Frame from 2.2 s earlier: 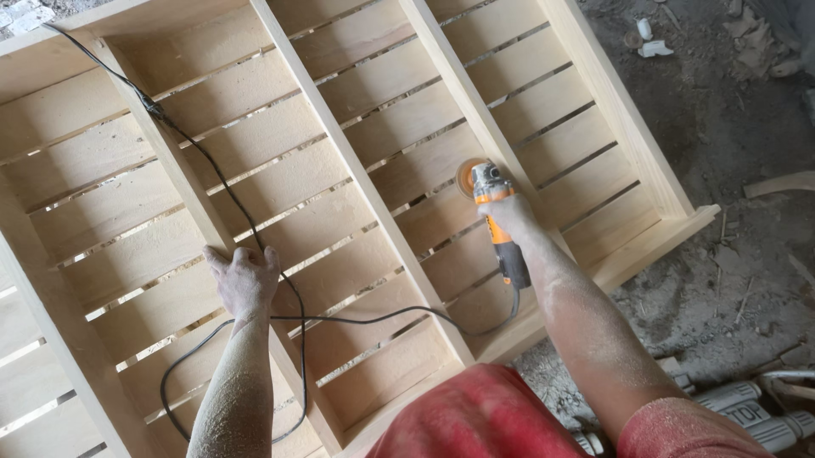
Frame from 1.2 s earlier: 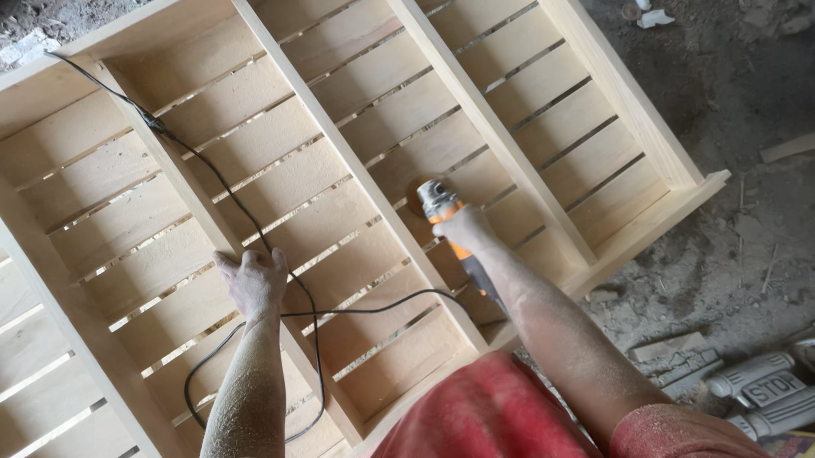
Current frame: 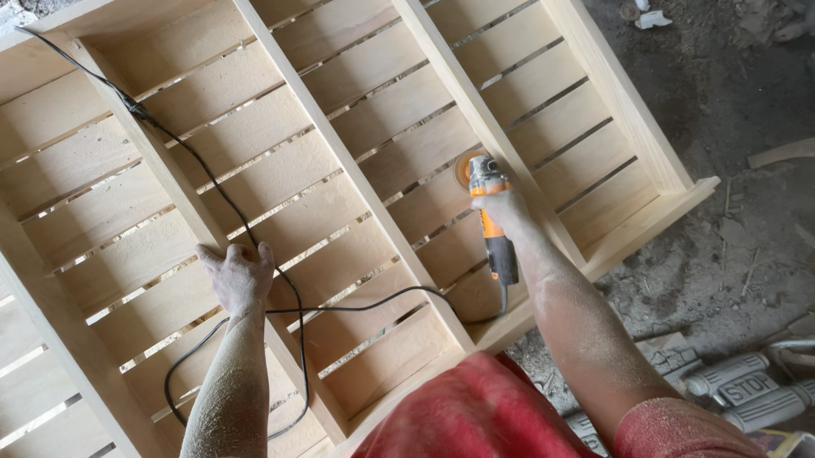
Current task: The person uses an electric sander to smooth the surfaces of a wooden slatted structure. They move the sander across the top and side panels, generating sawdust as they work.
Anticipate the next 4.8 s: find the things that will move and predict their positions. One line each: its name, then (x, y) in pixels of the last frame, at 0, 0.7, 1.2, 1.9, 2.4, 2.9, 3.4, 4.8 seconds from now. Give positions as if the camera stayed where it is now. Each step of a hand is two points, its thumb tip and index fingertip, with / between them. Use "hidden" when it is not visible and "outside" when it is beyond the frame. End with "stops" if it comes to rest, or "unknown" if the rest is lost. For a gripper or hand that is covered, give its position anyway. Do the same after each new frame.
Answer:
orange electric disc sander: (492, 216) (485, 188) (459, 197) (415, 179) (440, 115) (447, 181) (719, 259) outside
black power cord: (246, 225) (246, 225) (246, 225) (246, 225) (246, 225) (246, 225) (296, 294) (358, 420)
left hand: (264, 245)/(246, 254) (264, 246)/(251, 257) (262, 246)/(248, 256) (261, 247)/(246, 258) (259, 243)/(244, 255) (259, 245)/(234, 247) (405, 374)/(398, 353) (508, 371)/(496, 376)
right hand: (472, 207)/(481, 199) (466, 180)/(474, 175) (439, 196)/(447, 187) (397, 179)/(410, 165) (419, 109)/(423, 106) (430, 178)/(430, 169) (726, 241)/(711, 228) outside/(811, 82)

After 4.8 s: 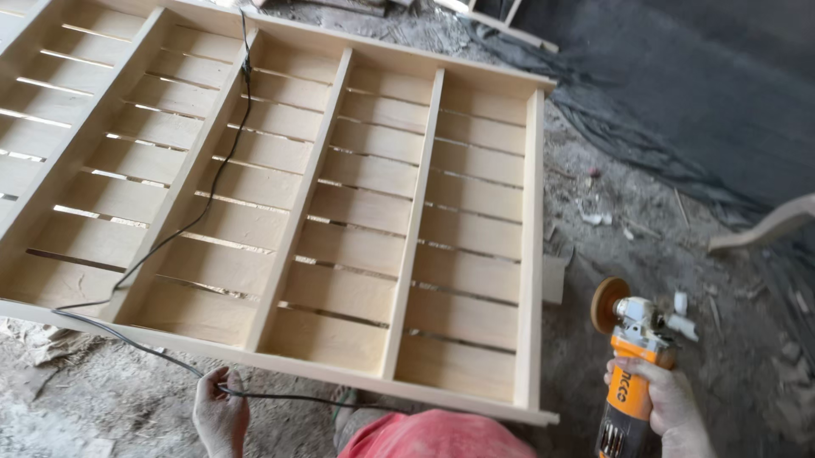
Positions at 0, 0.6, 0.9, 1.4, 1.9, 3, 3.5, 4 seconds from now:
orange electric disc sander: (633, 366) (674, 304) (643, 240) (493, 184) (457, 114) (405, 79) (415, 82) (374, 69)
black power cord: (112, 295) (241, 379) (298, 398) (286, 331) (297, 130) stops
left hand: (234, 373)/(225, 370) (409, 423)/(392, 413) (412, 417)/(408, 413) (449, 389)/(429, 411) (460, 239)/(421, 260) (413, 100)/(391, 79) (420, 100)/(401, 79) (398, 77)/(367, 69)
right hand: (622, 359)/(618, 347) (664, 309)/(652, 298) (629, 249)/(610, 237) (495, 194)/(474, 190) (453, 116)/(443, 120) (391, 81)/(393, 89) (403, 80)/(404, 88) (359, 76)/(361, 83)

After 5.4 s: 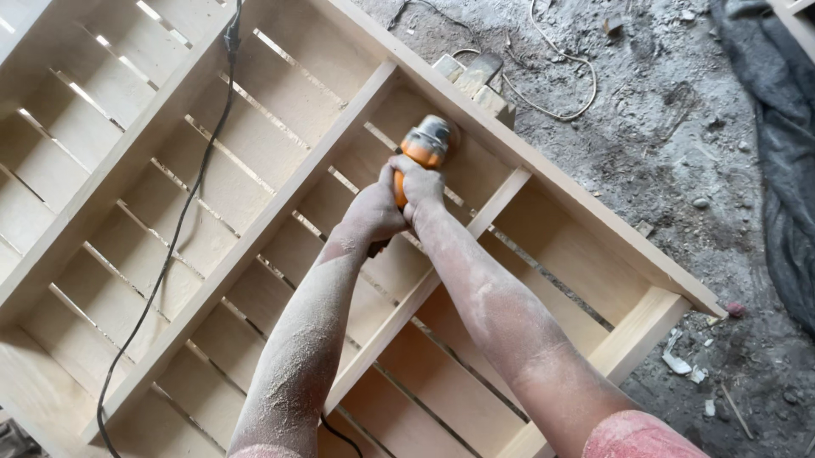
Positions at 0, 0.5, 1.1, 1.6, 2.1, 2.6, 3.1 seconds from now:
orange electric disc sander: (415, 160) (415, 157) (390, 186) (403, 231) (373, 205) (342, 322) (298, 432)
black power cord: (163, 270) (163, 270) (163, 270) (163, 270) (163, 270) (163, 270) outside
left hand: (412, 220)/(384, 169) (416, 219)/(390, 165) (399, 243)/(367, 191) (392, 281)/(383, 225) (374, 266)/(349, 217) (347, 396)/(311, 348) outside
right hand: (394, 158)/(399, 159) (392, 153)/(397, 155) (369, 184)/(373, 186) (381, 224)/(389, 222) (352, 203)/(358, 203) (330, 339)/(333, 324) (272, 444)/(265, 407)

